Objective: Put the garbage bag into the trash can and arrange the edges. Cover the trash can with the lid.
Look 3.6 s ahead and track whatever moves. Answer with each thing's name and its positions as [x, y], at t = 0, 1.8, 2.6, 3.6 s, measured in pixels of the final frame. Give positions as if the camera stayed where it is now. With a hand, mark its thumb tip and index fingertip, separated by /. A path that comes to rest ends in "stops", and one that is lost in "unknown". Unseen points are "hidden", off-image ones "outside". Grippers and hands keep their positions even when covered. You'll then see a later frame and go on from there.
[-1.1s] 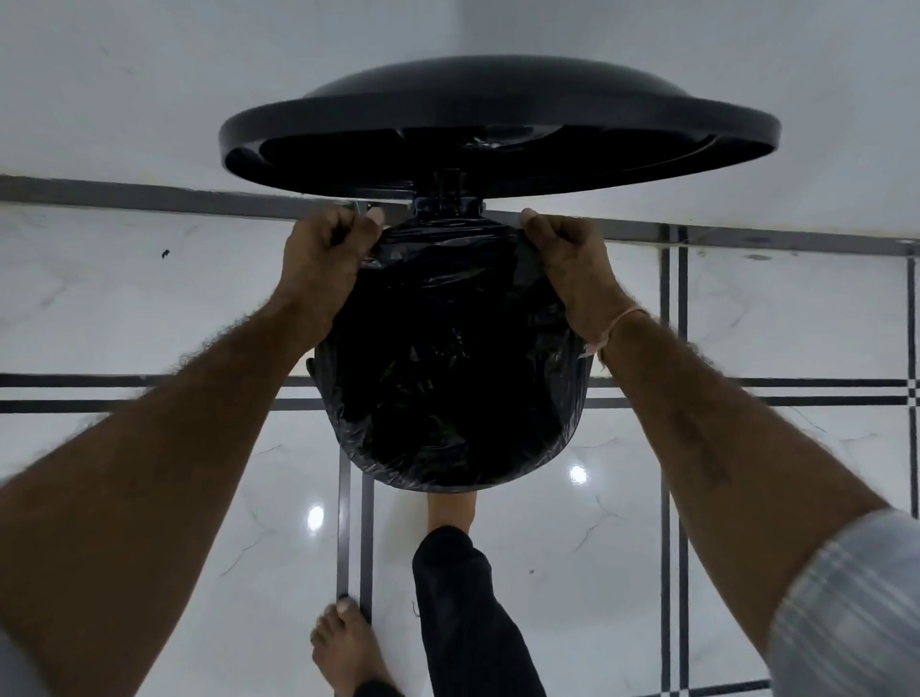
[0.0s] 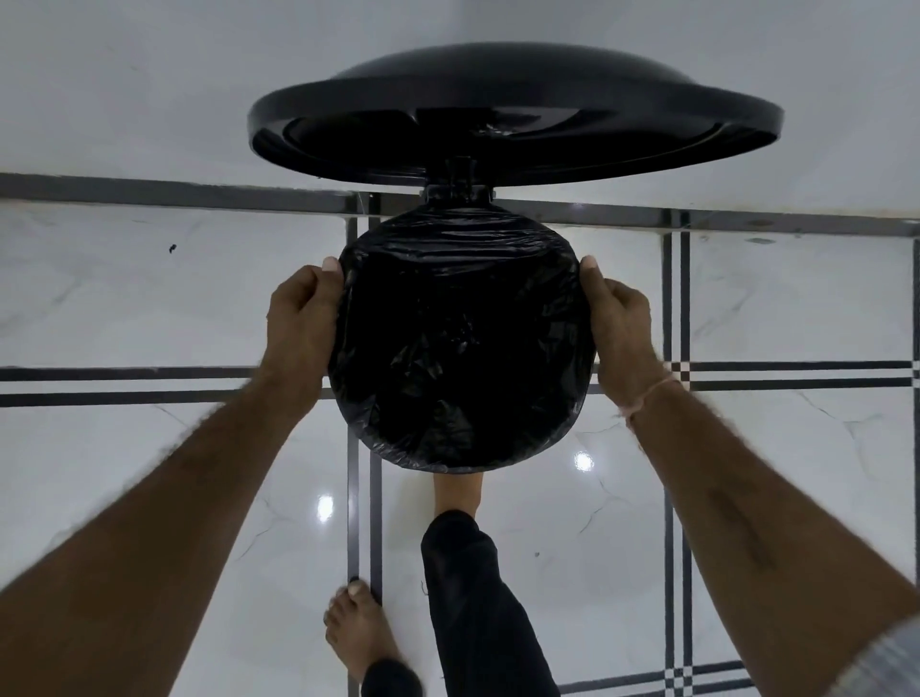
black garbage bag: [461, 339] [460, 346] [469, 370] hidden
round black trash can lid: [513, 115] [513, 115] [513, 115] [465, 339]
left hand: [331, 254]/[338, 300] [354, 428]/[386, 420] [280, 327]/[325, 347] [431, 453]/[364, 400]
right hand: [587, 257]/[572, 313] [550, 441]/[520, 426] [687, 311]/[644, 308] [524, 421]/[581, 378]

